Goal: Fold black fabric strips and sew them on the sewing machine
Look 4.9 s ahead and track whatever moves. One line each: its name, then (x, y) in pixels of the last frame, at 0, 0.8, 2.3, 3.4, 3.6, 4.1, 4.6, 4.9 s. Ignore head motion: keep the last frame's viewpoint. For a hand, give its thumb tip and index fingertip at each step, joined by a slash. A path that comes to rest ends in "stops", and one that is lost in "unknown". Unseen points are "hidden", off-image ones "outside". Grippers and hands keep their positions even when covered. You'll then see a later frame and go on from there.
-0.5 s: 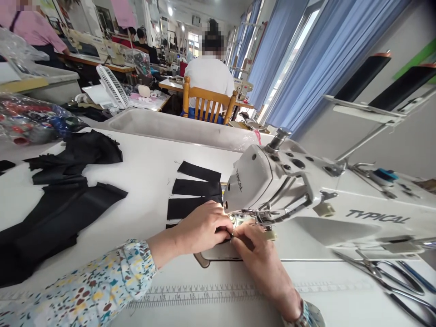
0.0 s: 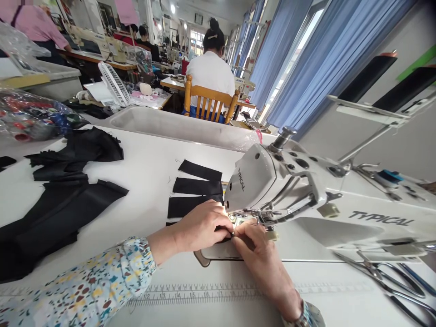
left hand: (228, 228)/(232, 236) (229, 227)/(228, 238) (223, 236)/(224, 244) (215, 233)/(226, 239) (213, 236)/(229, 246) (214, 241)/(231, 247) (212, 237)/(226, 248) (220, 226)/(229, 238)
right hand: (237, 235)/(235, 240) (235, 241)/(234, 237) (236, 237)/(235, 246) (237, 239)/(232, 248) (240, 245)/(230, 249) (245, 243)/(228, 241) (246, 246)/(228, 241) (243, 247)/(229, 242)

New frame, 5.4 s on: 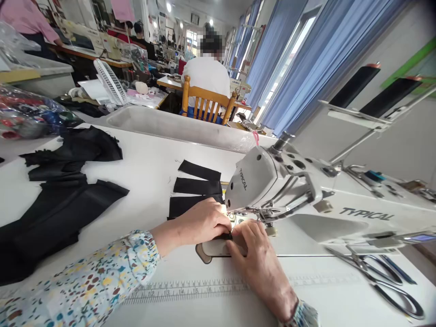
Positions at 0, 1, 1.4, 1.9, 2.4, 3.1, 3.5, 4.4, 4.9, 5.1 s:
black fabric strip: (222, 235) (227, 237) (229, 235) (222, 237) (221, 236) (219, 234) (220, 232) (218, 227) (215, 224) (213, 223)
left hand: (226, 226)/(230, 235) (229, 227)/(230, 235) (227, 227)/(226, 235) (224, 231)/(221, 241) (217, 229)/(216, 240) (211, 232)/(227, 241) (216, 237)/(219, 246) (214, 243)/(235, 240) (213, 238)/(231, 236) (215, 236)/(231, 233)
right hand: (234, 240)/(236, 243) (239, 229)/(237, 238) (236, 235)/(236, 242) (235, 234)/(233, 244) (234, 235)/(231, 245) (242, 246)/(231, 246) (248, 247)/(229, 237) (248, 257)/(230, 240) (248, 254)/(229, 235) (246, 252)/(229, 234)

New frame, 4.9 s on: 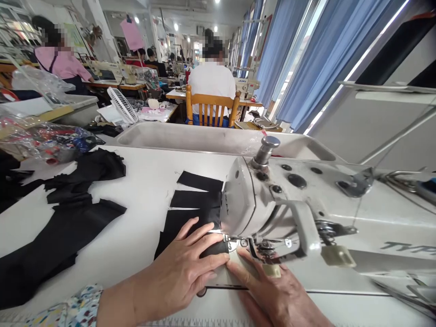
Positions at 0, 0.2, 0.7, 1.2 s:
black fabric strip: (211, 247) (209, 245) (202, 234) (201, 230)
left hand: (207, 266)/(228, 264) (209, 262)/(229, 259) (211, 256)/(227, 252) (211, 249)/(224, 248)
right hand: (252, 288)/(227, 262) (249, 285)/(228, 259) (243, 273)/(228, 252) (243, 266)/(227, 245)

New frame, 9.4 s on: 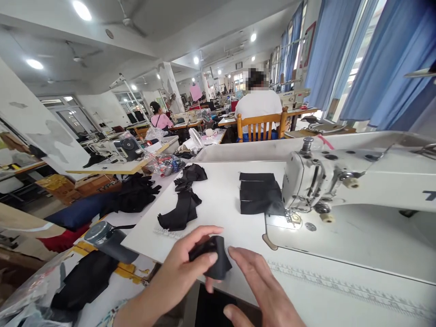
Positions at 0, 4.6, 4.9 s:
black fabric strip: (218, 258) (257, 235) (271, 240)
small stack of black fabric strips: (207, 253) (212, 199) (212, 199)
left hand: (217, 252)/(222, 231) (248, 235)/(252, 239) (254, 242)/(266, 251)

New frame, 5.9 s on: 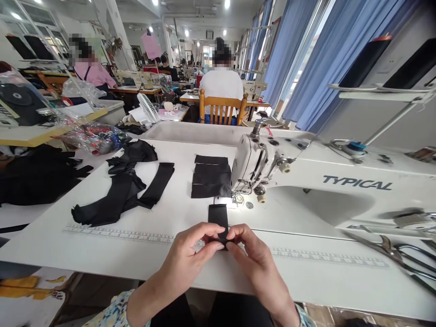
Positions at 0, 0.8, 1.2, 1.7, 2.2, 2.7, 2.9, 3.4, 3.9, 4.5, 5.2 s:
left hand: (218, 242)/(223, 231) (219, 242)/(226, 242) (220, 244)/(230, 240) (216, 241)/(224, 243) (219, 245)/(220, 251) (220, 246)/(226, 240) (220, 245)/(229, 242) (218, 246)/(227, 244) (217, 245)/(224, 247) (217, 251)/(216, 256) (218, 252)/(222, 242)
right hand: (230, 241)/(228, 241) (232, 243)/(229, 249) (231, 243)/(226, 242) (232, 246)/(225, 246) (233, 244)/(231, 255) (235, 245)/(233, 253) (235, 247)/(231, 250) (236, 251)/(230, 249) (235, 249)/(230, 252) (238, 254)/(235, 261) (239, 255)/(236, 263)

